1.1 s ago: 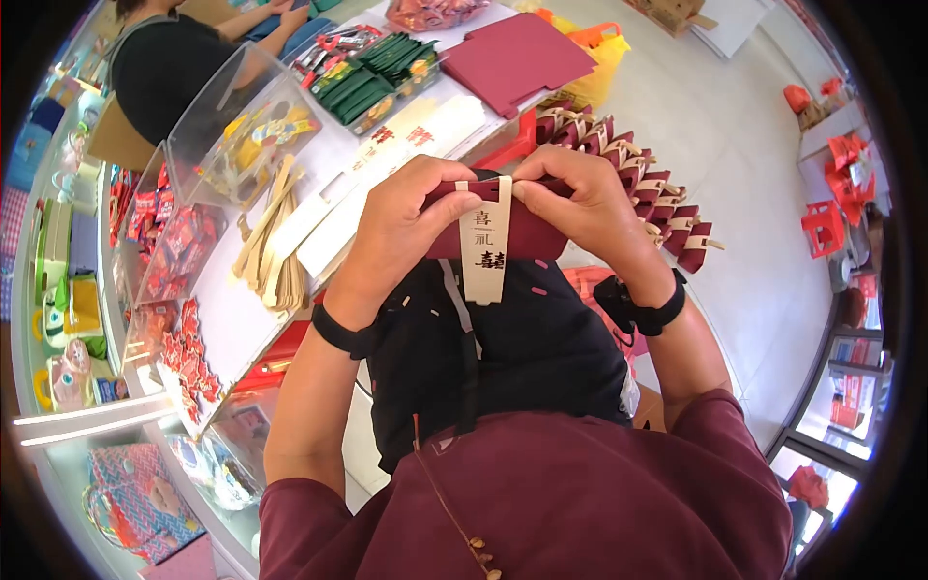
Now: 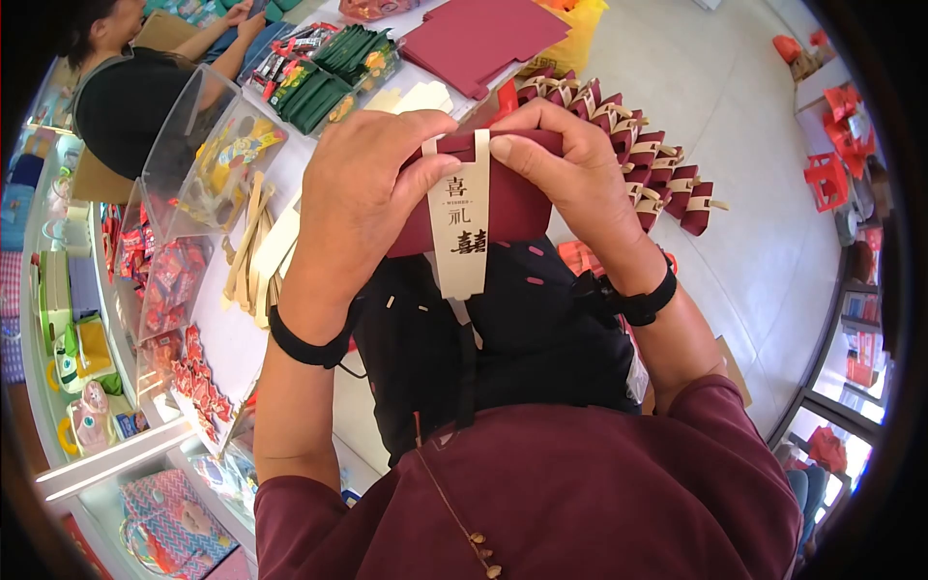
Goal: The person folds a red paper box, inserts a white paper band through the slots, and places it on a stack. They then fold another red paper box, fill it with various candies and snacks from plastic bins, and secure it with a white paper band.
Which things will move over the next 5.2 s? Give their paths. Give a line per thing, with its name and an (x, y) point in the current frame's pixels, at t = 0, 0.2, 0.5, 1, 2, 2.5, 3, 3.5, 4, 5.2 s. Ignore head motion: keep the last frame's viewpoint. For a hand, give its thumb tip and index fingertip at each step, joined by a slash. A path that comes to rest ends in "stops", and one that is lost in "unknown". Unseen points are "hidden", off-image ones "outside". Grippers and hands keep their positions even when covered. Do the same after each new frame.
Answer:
dark red paper gift box: (473, 193) (463, 195) (444, 221) (427, 241) (417, 251) (405, 287) (388, 344) (384, 322) (383, 322) (363, 340)
white paper band with red characters: (461, 215) (455, 223) (441, 252) (432, 276) (428, 290) (424, 323) (409, 366) (392, 346) (381, 339) (320, 322)
left hand: (446, 166)/(444, 127) (422, 153)/(420, 121) (395, 179)/(391, 150) (400, 223)/(382, 193) (359, 287)/(383, 254) (354, 364)/(378, 306) (351, 411)/(351, 356) (369, 373)/(367, 334) (372, 363)/(366, 321) (355, 353)/(345, 318)
right hand: (499, 146)/(494, 142) (491, 131)/(487, 131) (473, 152)/(467, 154) (455, 172)/(449, 171) (435, 171)/(438, 175) (421, 219)/(416, 228) (389, 278)/(387, 288) (382, 264)/(388, 275) (452, 290)/(453, 296) (399, 378)/(393, 374)

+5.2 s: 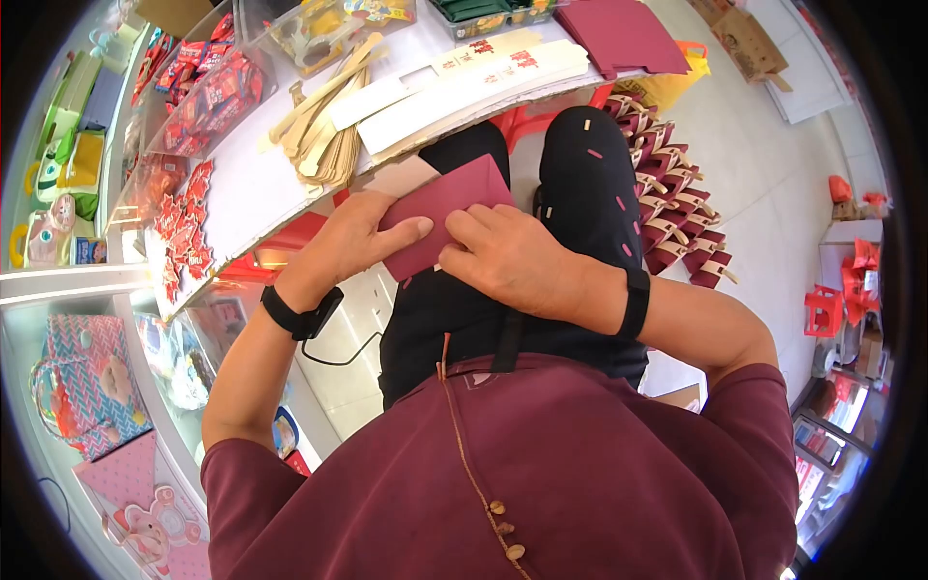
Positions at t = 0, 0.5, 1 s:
dark red paper gift box: (442, 216) (463, 283) (471, 280)
white paper band with red characters: (405, 178) (473, 262) (478, 280)
left hand: (425, 227)/(420, 193) (468, 267)/(472, 240) (475, 263)/(464, 235)
right hand: (467, 270)/(464, 261) (499, 307)/(495, 297) (498, 280)/(494, 264)

